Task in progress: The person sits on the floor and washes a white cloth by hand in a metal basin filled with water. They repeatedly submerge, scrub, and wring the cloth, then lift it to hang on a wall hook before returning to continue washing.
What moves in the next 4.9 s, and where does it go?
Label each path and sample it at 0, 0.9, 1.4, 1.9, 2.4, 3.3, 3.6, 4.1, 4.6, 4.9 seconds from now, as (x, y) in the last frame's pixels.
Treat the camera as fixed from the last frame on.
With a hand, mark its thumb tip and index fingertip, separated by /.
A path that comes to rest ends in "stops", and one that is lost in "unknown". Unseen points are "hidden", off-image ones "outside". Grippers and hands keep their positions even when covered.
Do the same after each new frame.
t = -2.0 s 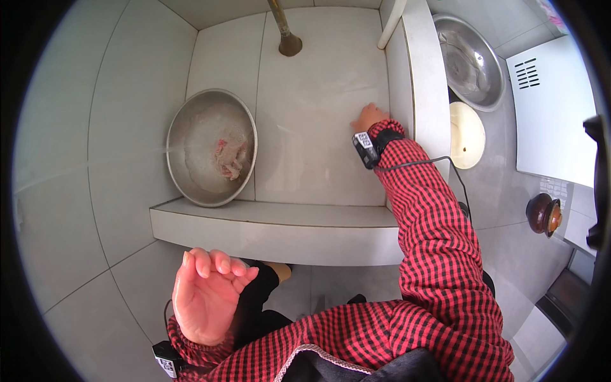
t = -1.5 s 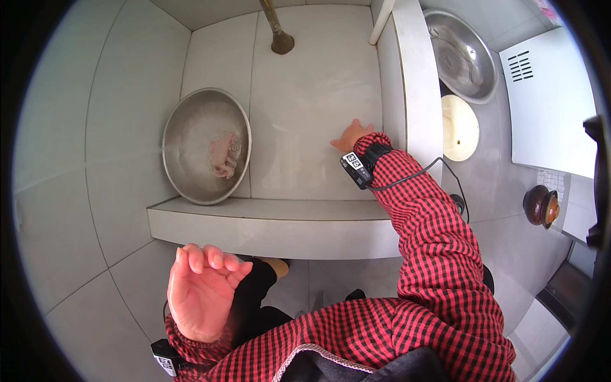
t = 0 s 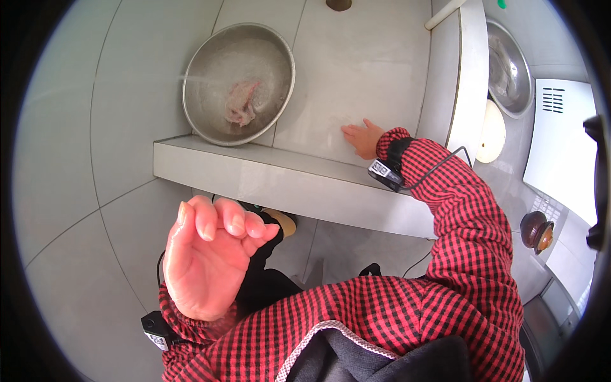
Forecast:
left hand: (182, 203)/(205, 241) (97, 188)/(110, 186) unknown
right hand: (356, 151)/(342, 130) (320, 133)/(310, 111) (326, 116)/(317, 98) (322, 139)/(305, 123) (314, 134)/(300, 121) (354, 145)/(334, 136) (338, 143)/(319, 133) (336, 142)/(320, 133) (328, 136)/(315, 128) (332, 142)/(320, 132)

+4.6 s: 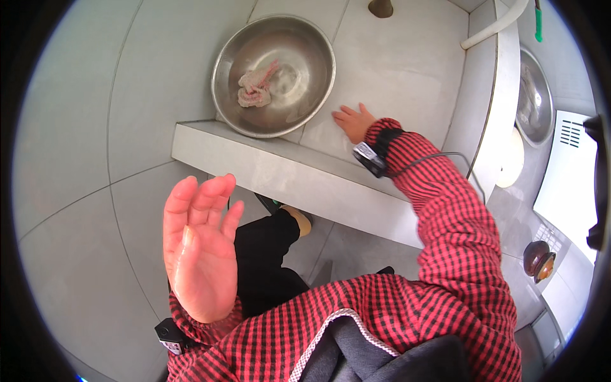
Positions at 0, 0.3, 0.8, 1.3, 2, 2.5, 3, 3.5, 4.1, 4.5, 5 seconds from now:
large round steel basin: (273, 76) (273, 76) (273, 76) (273, 76) (273, 76) (273, 76) (273, 76) (273, 76) (273, 76) (279, 73) (290, 73)
left hand: (185, 228)/(186, 175) (182, 226)/(185, 174) (159, 243)/(174, 184) (165, 257)/(173, 197) (175, 261)/(181, 197) (179, 274)/(184, 211) (191, 287)/(194, 231) (190, 288)/(190, 230) (182, 106)/(187, 105) (218, 87)/(223, 86) (224, 103)/(224, 86)
right hand: (349, 129)/(337, 119) (352, 135)/(341, 124) (424, 127)/(425, 118) (402, 161)/(392, 142) (393, 133)/(391, 119) (413, 112)/(417, 103) (433, 98)/(438, 88) (430, 105)/(444, 96) (363, 72)/(377, 65) (338, 76)/(352, 78) (362, 79)/(371, 84)

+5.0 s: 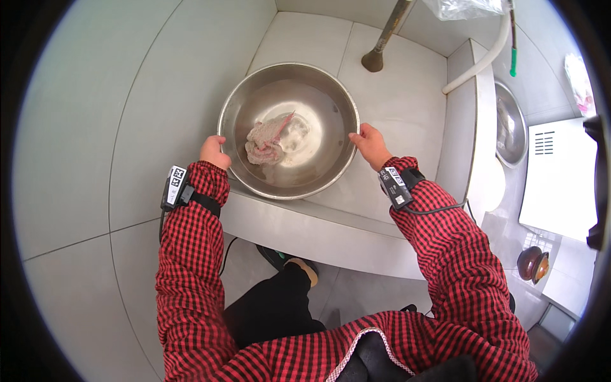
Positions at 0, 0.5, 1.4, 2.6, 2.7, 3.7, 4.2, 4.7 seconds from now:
large round steel basin: (288, 131) (296, 140) (333, 149) (352, 143) stops
white and pink cloth: (266, 142) (266, 142) (266, 142) (331, 130) (329, 127) (342, 124) (338, 115) (347, 100)
left hand: (222, 157)/(222, 140) (241, 147)/(251, 146) (285, 151)/(287, 151) (323, 135)/(331, 149) (319, 130)/(333, 144) (325, 124)/(326, 130) (328, 121)/(332, 127) (328, 97)/(330, 100)
right hand: (350, 135)/(358, 139) (363, 136)/(369, 140) (398, 162)/(400, 164) (329, 145)/(330, 141) (326, 143)/(327, 139) (357, 136)/(361, 135) (345, 122)/(351, 116) (378, 110)/(373, 106)

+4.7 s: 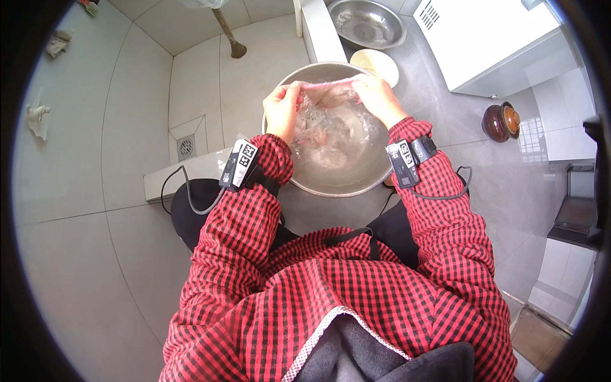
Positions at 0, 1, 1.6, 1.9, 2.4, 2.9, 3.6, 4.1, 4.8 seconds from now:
white and pink cloth: (325, 98) (332, 107) (310, 108) (310, 99) (327, 123) (313, 127) (332, 130) (328, 118) (327, 112)
left hand: (298, 87)/(300, 88) (318, 130)/(311, 122) (283, 90)/(314, 90) (290, 90)/(313, 95) (312, 119)/(313, 113) (283, 101)/(313, 107) (319, 108)/(327, 107) (328, 139)/(313, 108) (317, 115)/(290, 112)
right hand: (354, 87)/(347, 83) (333, 122)/(337, 124) (313, 93)/(316, 90) (300, 115)/(304, 113) (346, 101)/(352, 95) (310, 117)/(305, 116) (330, 100)/(332, 108) (327, 112)/(319, 107) (340, 119)/(350, 104)

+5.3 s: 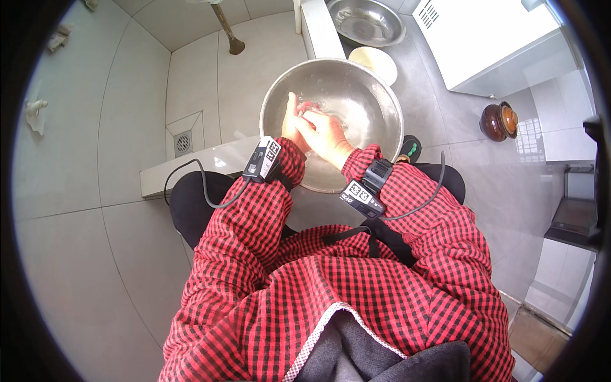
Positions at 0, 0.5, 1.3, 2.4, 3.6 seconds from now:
white and pink cloth: (307, 110) (324, 125) (307, 117) (311, 124) (334, 115)
left hand: (290, 93)/(313, 104) (312, 102)/(318, 110) (282, 98)/(306, 104) (299, 106)/(318, 116) (319, 117)/(302, 105)
right hand: (298, 122)/(303, 125) (322, 101)/(328, 107) (297, 126)/(302, 124) (307, 127)/(304, 126) (342, 113)/(341, 114)

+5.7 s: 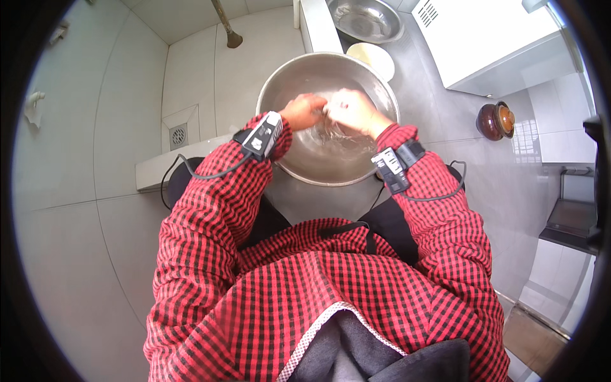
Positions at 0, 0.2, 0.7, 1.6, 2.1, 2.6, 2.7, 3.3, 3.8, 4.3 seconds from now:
white and pink cloth: (331, 115) (340, 98) (335, 90) (323, 115) (317, 114) (332, 108) (330, 108) (333, 105) (330, 102) (327, 106)
left hand: (320, 121)/(328, 108) (326, 101)/(328, 100) (310, 62)/(317, 66) (316, 103)/(305, 101) (326, 93)/(332, 96) (339, 99)/(341, 99) (338, 101)/(338, 99) (339, 95)/(345, 100) (347, 118)/(338, 109) (329, 86)/(335, 100)
right hand: (329, 120)/(330, 118) (344, 90)/(343, 89) (357, 82)/(350, 65) (323, 111)/(328, 108) (310, 99)/(314, 103) (330, 79)/(330, 76) (326, 79)/(327, 75) (334, 73)/(325, 71) (326, 84)/(330, 94) (346, 73)/(340, 81)

